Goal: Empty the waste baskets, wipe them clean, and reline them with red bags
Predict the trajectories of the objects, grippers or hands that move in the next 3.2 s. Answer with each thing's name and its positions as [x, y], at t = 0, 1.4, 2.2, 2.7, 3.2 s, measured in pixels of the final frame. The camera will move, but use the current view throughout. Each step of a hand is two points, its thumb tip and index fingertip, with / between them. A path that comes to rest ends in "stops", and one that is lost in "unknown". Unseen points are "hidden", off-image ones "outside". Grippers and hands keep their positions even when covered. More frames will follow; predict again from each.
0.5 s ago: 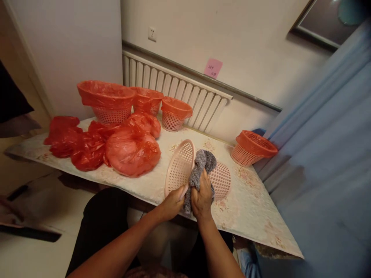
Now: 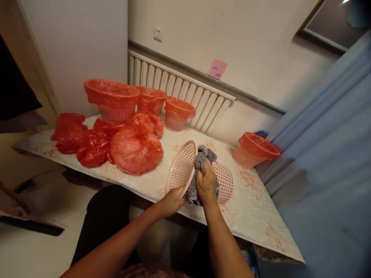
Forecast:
gray cleaning cloth: [202, 170] [200, 169] [227, 188] [223, 189] [198, 168]
left hand: [188, 197]/[194, 194] [189, 189]/[195, 183] [188, 194]/[194, 187] [191, 180]/[194, 176] [186, 182]/[192, 178]
right hand: [201, 171]/[198, 156] [197, 176]/[196, 161] [231, 179]/[228, 177] [226, 187]/[228, 179] [194, 174]/[193, 160]

